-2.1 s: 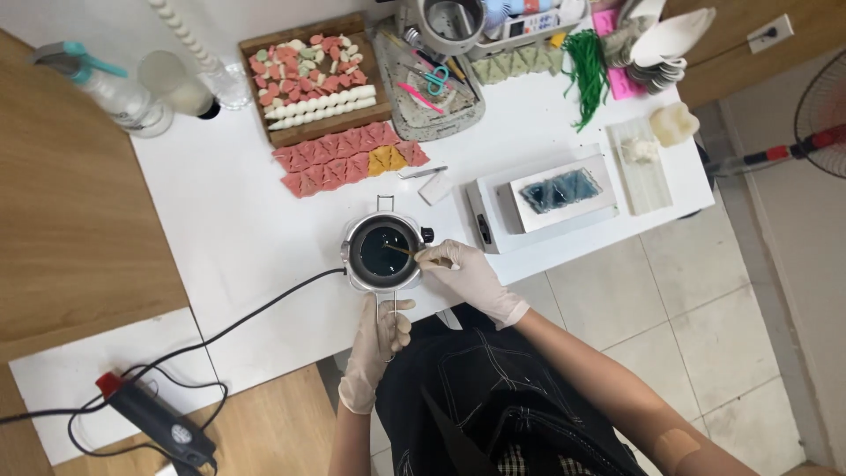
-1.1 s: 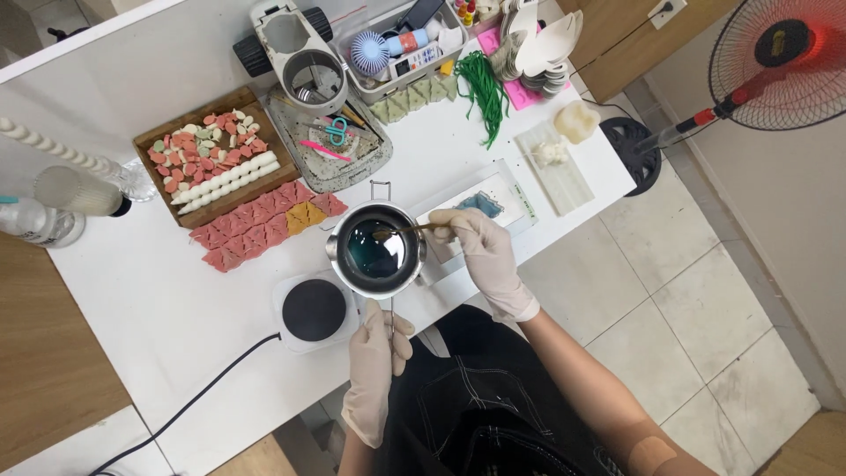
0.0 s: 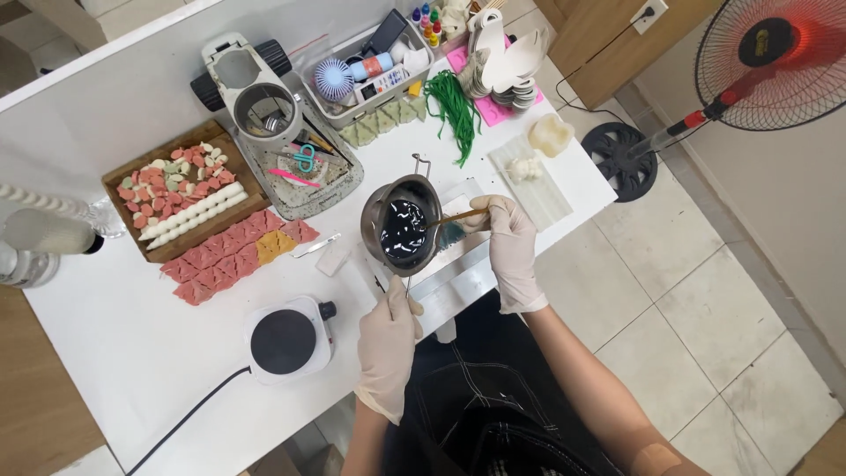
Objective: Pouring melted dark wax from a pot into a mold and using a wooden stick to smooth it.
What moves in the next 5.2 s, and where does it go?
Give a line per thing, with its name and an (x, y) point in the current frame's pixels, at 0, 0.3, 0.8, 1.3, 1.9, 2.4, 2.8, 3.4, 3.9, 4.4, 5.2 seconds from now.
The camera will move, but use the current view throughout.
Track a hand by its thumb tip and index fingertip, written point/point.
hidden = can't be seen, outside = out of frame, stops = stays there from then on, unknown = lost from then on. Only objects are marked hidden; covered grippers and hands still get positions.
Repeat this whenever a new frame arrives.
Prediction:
long thin gold spoon: (453, 218) (453, 224) (462, 222) (481, 225) (473, 236) (455, 217) (459, 216) (469, 221) (475, 230) (469, 242) (451, 227)
right hand: (495, 203)/(476, 203) (502, 206)/(482, 209) (513, 202)/(494, 206) (530, 208)/(510, 211) (507, 231)/(498, 235) (500, 203)/(483, 204) (501, 202)/(482, 203) (519, 203)/(500, 207) (524, 217)/(506, 218) (502, 240)/(495, 244) (502, 211)/(483, 212)

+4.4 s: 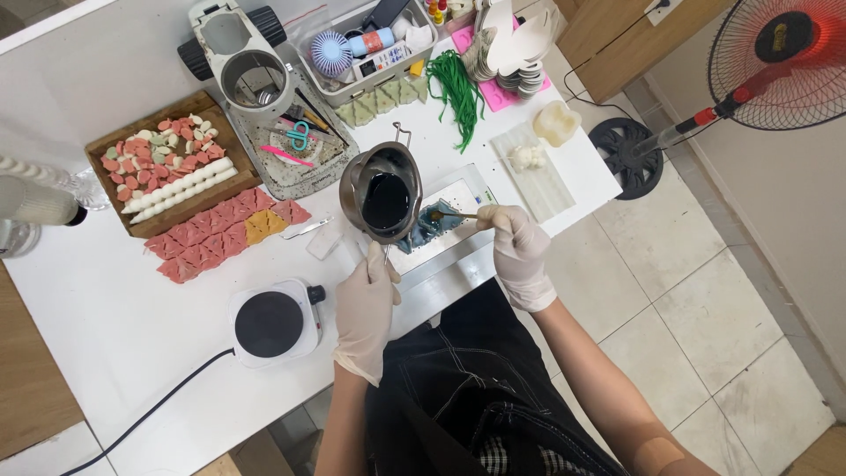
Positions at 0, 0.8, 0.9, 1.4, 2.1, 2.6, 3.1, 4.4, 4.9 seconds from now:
steel melting pot with wire handle: (382, 193) (398, 197) (394, 197) (378, 194) (378, 194) (401, 192) (415, 191) (406, 183) (417, 188)
long thin gold spoon: (461, 216) (444, 203) (445, 203) (469, 209) (460, 217) (455, 198) (465, 201) (482, 211) (470, 198)
left hand: (377, 246)/(397, 284) (390, 253)/(407, 290) (387, 253)/(403, 290) (373, 250)/(391, 286) (373, 249)/(391, 287) (392, 249)/(407, 285) (406, 246)/(418, 284) (397, 238)/(411, 276) (407, 242)/(418, 281)
right hand: (495, 214)/(488, 219) (497, 188)/(478, 189) (499, 189)/(481, 188) (521, 197)/(502, 197) (497, 212)/(485, 216) (508, 188)/(490, 187) (516, 191)/(497, 192) (533, 208)/(517, 208) (512, 190)/(495, 188)

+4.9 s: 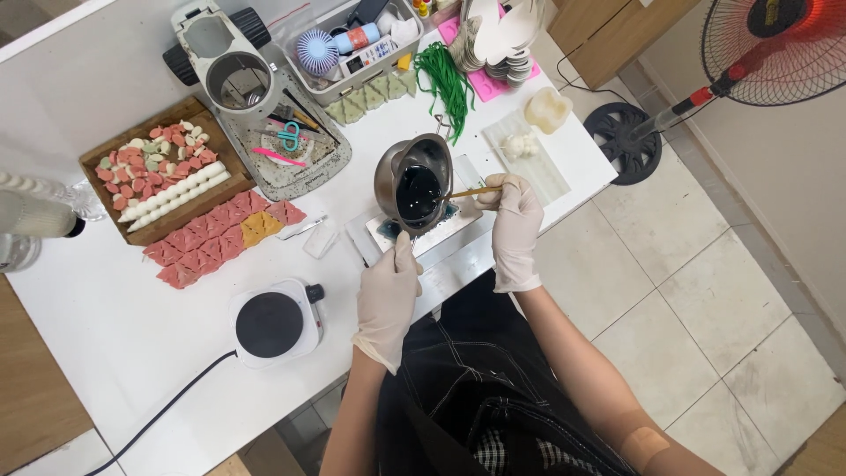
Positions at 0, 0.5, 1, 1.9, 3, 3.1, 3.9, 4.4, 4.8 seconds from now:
steel melting pot with wire handle: (414, 184) (410, 184) (404, 181) (411, 181) (403, 178) (401, 177) (403, 177) (405, 176) (399, 174)
long thin gold spoon: (468, 192) (479, 199) (479, 202) (461, 190) (478, 208) (474, 215) (469, 194) (460, 192) (481, 200)
left hand: (406, 237)/(419, 277) (401, 237)/(416, 276) (397, 234)/(412, 274) (404, 234)/(415, 274) (394, 233)/(409, 272) (393, 233)/(407, 271) (394, 232)/(408, 270) (397, 231)/(412, 271) (390, 229)/(405, 265)
right hand: (510, 182)/(492, 181) (534, 186)/(512, 187) (529, 200)/(515, 200) (504, 179)/(488, 180) (519, 207)/(509, 212) (508, 224)/(508, 233) (525, 187)/(507, 186) (514, 182)/(495, 181) (538, 193)/(516, 193)

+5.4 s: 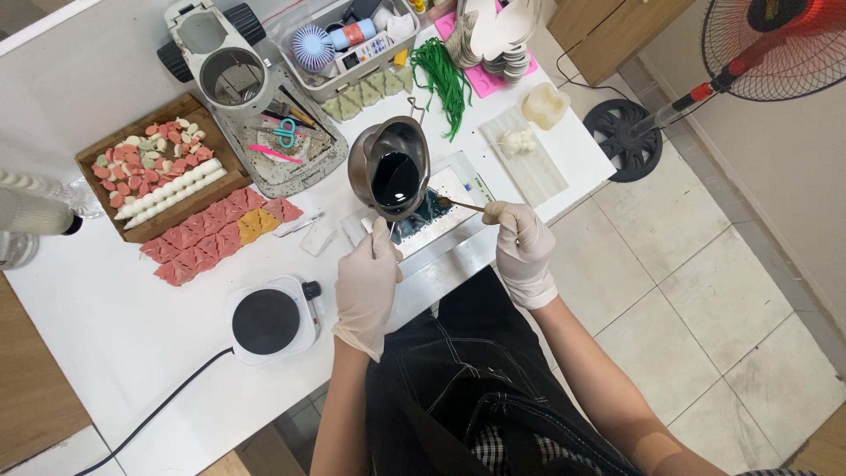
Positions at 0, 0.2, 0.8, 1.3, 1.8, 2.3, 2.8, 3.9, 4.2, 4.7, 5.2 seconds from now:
steel melting pot with wire handle: (390, 168) (389, 167) (364, 180) (339, 213) (368, 209) (360, 215) (353, 213) (363, 212) (364, 211) (357, 210) (355, 208)
long thin gold spoon: (467, 206) (475, 199) (411, 180) (402, 197) (426, 200) (430, 202) (452, 213) (412, 198) (420, 201) (447, 205) (436, 223)
left hand: (383, 223)/(398, 257) (381, 223)/(397, 258) (349, 237)/(380, 274) (339, 278)/(378, 304) (377, 272)/(401, 299) (366, 278)/(390, 304) (358, 274)/(385, 300) (367, 271)/(392, 301) (367, 271)/(392, 302) (362, 267)/(388, 298) (361, 265)/(388, 296)
right hand: (499, 212)/(495, 215) (523, 192)/(507, 192) (469, 170)/(445, 166) (454, 175)/(434, 178) (462, 177)/(443, 184) (484, 172)/(463, 181) (499, 187)/(480, 194) (458, 174)/(440, 180) (466, 172)/(446, 181) (498, 177)/(477, 184) (471, 220)/(469, 225)

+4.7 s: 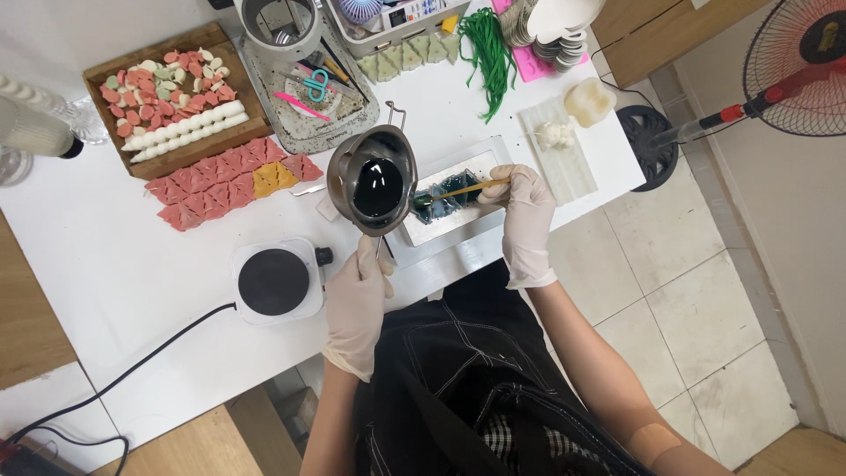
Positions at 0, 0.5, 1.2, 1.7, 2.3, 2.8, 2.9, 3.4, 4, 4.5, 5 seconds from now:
steel melting pot with wire handle: (373, 180) (371, 178) (381, 175) (384, 177) (371, 167) (372, 167) (374, 167) (389, 167) (373, 166) stops
long thin gold spoon: (461, 190) (453, 208) (442, 177) (445, 181) (460, 198) (462, 193) (460, 181) (445, 172) (463, 185) (458, 203) (457, 178)
right hand: (518, 171)/(496, 174) (490, 210)/(486, 215) (492, 162)/(472, 163) (503, 162)/(480, 165) (507, 194)/(494, 198) (519, 182)/(500, 183) (520, 168)/(499, 168) (495, 156)/(473, 158) (522, 170)/(499, 172) (494, 215)/(489, 212) (517, 165)/(495, 165)

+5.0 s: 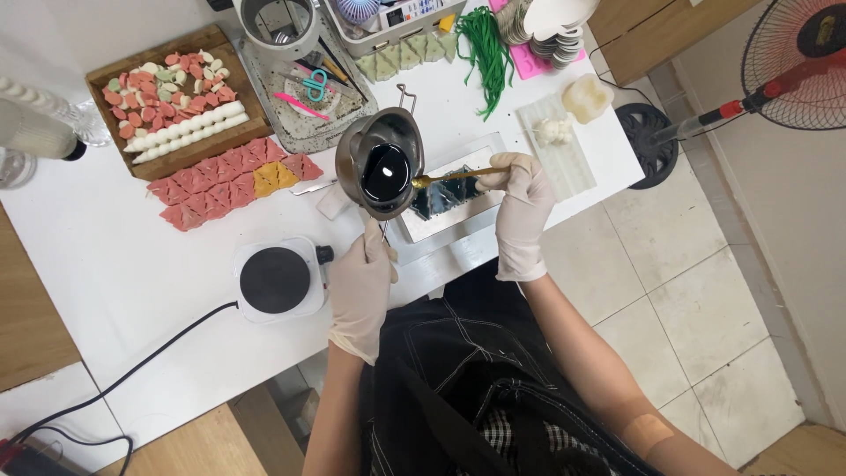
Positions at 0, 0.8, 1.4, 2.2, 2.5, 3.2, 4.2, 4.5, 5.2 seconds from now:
steel melting pot with wire handle: (379, 163) (401, 164) (393, 162) (393, 161) (402, 164) (394, 163) (397, 163) (401, 165) (392, 160)
long thin gold spoon: (460, 175) (457, 177) (474, 195) (461, 173) (457, 174) (478, 192) (452, 172) (451, 173) (475, 192)
right hand: (519, 161)/(497, 161) (515, 163)/(493, 165) (529, 184)/(509, 187) (517, 167)/(497, 165) (501, 163)/(480, 163) (532, 179)/(511, 181) (505, 164)/(486, 163) (502, 163)/(478, 163) (529, 186)/(510, 187)

